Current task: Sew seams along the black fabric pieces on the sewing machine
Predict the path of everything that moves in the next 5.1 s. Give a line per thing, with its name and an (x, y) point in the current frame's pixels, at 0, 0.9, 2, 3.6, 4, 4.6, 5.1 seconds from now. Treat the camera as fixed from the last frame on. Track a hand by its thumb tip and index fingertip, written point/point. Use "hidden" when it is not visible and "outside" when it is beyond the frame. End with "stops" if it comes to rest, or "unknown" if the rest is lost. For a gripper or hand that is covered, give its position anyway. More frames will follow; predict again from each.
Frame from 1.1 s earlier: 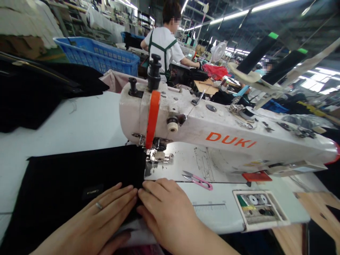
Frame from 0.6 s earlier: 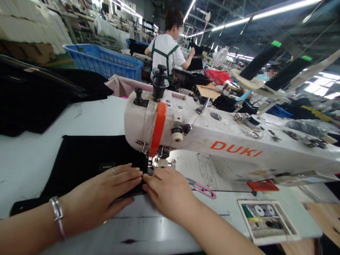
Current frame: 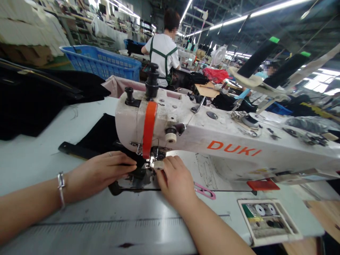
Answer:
black fabric piece with zipper: (35, 98) (35, 98) (35, 98) outside outside outside hidden
left hand: (126, 170)/(138, 169) (140, 167)/(143, 168) (139, 161)/(143, 160) (28, 100)/(23, 99) (37, 157)/(63, 150) unknown
right hand: (156, 166)/(155, 168) (150, 174)/(145, 179) (154, 169)/(147, 169) (146, 198)/(133, 203) (142, 196)/(131, 201) (123, 214)/(123, 208) (100, 254)/outside

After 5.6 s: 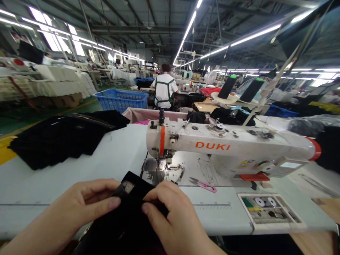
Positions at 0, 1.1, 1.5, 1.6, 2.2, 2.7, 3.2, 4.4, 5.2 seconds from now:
black fabric piece with zipper: (125, 227) (113, 195) (125, 182) (127, 180) (127, 177) (125, 177) (125, 176) (130, 165) (133, 161)
right hand: (146, 207)/(142, 208) (146, 186)/(145, 184) (157, 183)/(154, 180) (157, 184)/(153, 180) (156, 185)/(153, 181) (155, 187)/(151, 182) (171, 170)/(173, 169) (154, 204)/(158, 206) (158, 197)/(157, 195)

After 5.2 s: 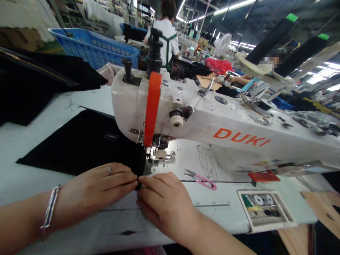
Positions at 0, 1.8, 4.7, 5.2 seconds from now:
black fabric piece with zipper: (93, 147) (86, 204) hidden (91, 181)
left hand: (114, 186)/(138, 189) (125, 169)/(142, 163) unknown
right hand: (138, 199)/(138, 195) (157, 165)/(149, 164) unknown

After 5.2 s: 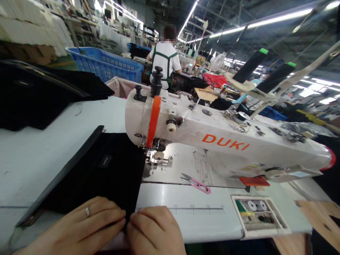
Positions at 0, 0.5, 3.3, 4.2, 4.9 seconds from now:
black fabric piece with zipper: (96, 181) (108, 156) (84, 185) (100, 152) (105, 146)
right hand: (130, 227)/(125, 228) (136, 198)/(134, 194) (135, 216)/(142, 223) (136, 185)/(142, 172) (147, 170)/(150, 171)

